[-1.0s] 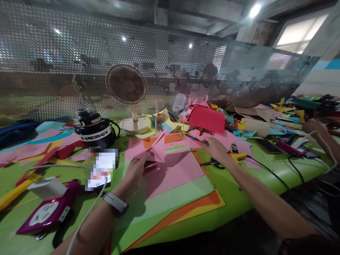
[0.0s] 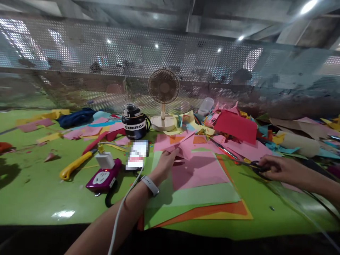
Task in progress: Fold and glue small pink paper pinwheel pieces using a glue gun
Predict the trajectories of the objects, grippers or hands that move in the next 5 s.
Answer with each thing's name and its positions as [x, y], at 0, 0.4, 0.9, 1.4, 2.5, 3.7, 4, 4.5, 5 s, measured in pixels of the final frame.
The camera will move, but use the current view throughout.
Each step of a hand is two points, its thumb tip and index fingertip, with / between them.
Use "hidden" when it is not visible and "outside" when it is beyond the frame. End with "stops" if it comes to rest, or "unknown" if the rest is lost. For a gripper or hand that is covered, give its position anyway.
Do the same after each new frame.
folded pink paper piece: [183, 147] [186, 148] [185, 147] [179, 143] [172, 137] [173, 138] stops
black scissors: [252, 165] [202, 151] [193, 151] [197, 153] [190, 166] stops
left hand: [182, 148]/[181, 155] [185, 151]/[184, 157] [186, 152]/[186, 157] [177, 146]/[178, 151] [173, 142]/[174, 147] [169, 142]/[167, 148] stops
right hand: [259, 173]/[259, 170] [198, 154]/[203, 147] [191, 157]/[192, 153] [191, 157]/[193, 159] [186, 168]/[191, 174] [187, 166]/[191, 173] stops

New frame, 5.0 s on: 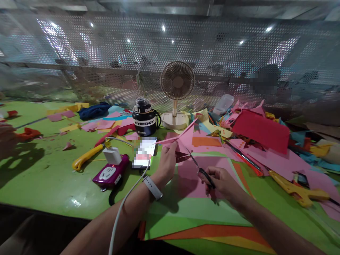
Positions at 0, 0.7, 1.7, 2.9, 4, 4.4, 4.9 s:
folded pink paper piece: [185, 138] [187, 140] [189, 142] [191, 143] [191, 143] [190, 147] [202, 159]
black scissors: [201, 171] [202, 170] [201, 168] [201, 168] [204, 168] [243, 182] [269, 196]
left hand: [180, 141]/[177, 152] [181, 142]/[178, 152] [185, 144]/[181, 154] [187, 146]/[185, 157] [184, 146]/[184, 156] [188, 147]/[185, 156] [199, 157]/[194, 167]
right hand: [197, 174]/[204, 182] [196, 174]/[204, 181] [198, 171]/[200, 179] [195, 171]/[201, 179] [199, 172]/[203, 179] [238, 186]/[246, 192] [273, 202]/[276, 203]

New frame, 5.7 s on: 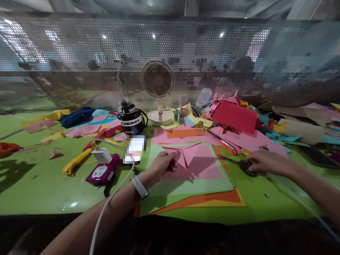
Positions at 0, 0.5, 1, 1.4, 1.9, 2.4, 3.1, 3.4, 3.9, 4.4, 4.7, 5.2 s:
folded pink paper piece: [184, 153] [190, 159] stops
left hand: [179, 152]/[176, 162] [187, 159]/[186, 171] [184, 161]/[183, 158] [184, 161]/[187, 161] [185, 162]/[187, 162] [185, 164]/[186, 163] [186, 172]/[188, 171] [187, 172]/[190, 168] [193, 177]/[193, 166] [199, 179]/[195, 165] stops
right hand: [251, 167]/[249, 169] [204, 162]/[195, 161] [202, 163]/[197, 165] [200, 163]/[196, 163] [195, 157]/[194, 159] [195, 162]/[194, 159] [194, 158]/[194, 156] [194, 156]/[193, 155] [194, 157]/[193, 155] [194, 157]/[193, 156] stops

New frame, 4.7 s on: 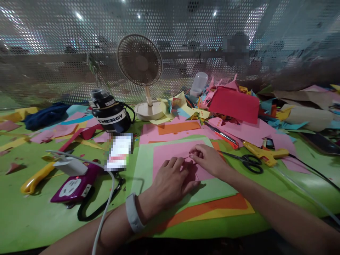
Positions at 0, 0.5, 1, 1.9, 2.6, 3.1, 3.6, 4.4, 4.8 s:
folded pink paper piece: [188, 160] [188, 160] [191, 160] [194, 158] [196, 158] [194, 159] [192, 161] [189, 162] [186, 162]
left hand: [199, 184]/[193, 167] [199, 184]/[192, 166] [204, 189]/[189, 169] [204, 191]/[190, 170] [197, 155]/[187, 171] [196, 164]/[186, 178] [185, 159]/[180, 172] [186, 182]/[186, 159] [187, 176]/[185, 158]
right hand: [191, 156]/[191, 156] [192, 156]/[191, 157] [195, 158]/[197, 155] [201, 163]/[207, 162] [197, 164]/[207, 165] [196, 165]/[208, 166] unknown

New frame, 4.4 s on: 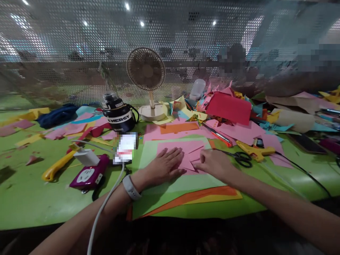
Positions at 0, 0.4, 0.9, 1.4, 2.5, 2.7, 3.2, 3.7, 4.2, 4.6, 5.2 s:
left hand: [184, 173]/[185, 155] [185, 168]/[184, 154] [181, 161]/[182, 162] [182, 163]/[186, 162] [184, 171]/[190, 164] [186, 170]/[190, 163] [186, 171]/[186, 161] [187, 173]/[185, 165] [189, 175]/[185, 164] [176, 171]/[176, 168] [192, 163]/[182, 172]
right hand: [194, 165]/[199, 164] [187, 159]/[192, 162] [186, 159]/[191, 161] [188, 158]/[187, 157] [188, 153]/[190, 151] [187, 152]/[190, 153] [188, 153]/[190, 153] [189, 157]/[192, 157] [189, 163]/[193, 161] stops

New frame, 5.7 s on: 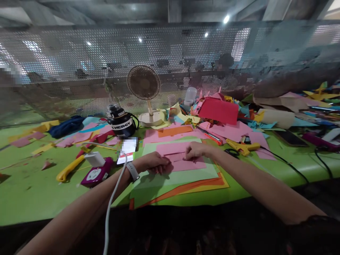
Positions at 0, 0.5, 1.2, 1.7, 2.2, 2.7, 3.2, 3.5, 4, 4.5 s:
folded pink paper piece: [175, 156] [177, 148] [178, 139] [183, 140] [179, 153] [174, 151] [175, 150] [176, 150] [181, 148] [183, 152]
left hand: [175, 163]/[164, 172] [171, 136]/[168, 148] [172, 137]/[174, 135] [176, 151]/[178, 137] [182, 147]/[178, 154] [178, 144]/[177, 148] [178, 145]/[178, 149] [179, 145]/[178, 148] [181, 147]/[181, 149] [182, 149]/[180, 151]
right hand: [182, 162]/[187, 160] [188, 150]/[187, 149] [185, 136]/[185, 135] [189, 131]/[191, 134] [183, 140]/[185, 141] [183, 147]/[179, 147] [182, 147]/[179, 146] [181, 147]/[180, 146] [182, 141]/[182, 143] [180, 142]/[181, 140]

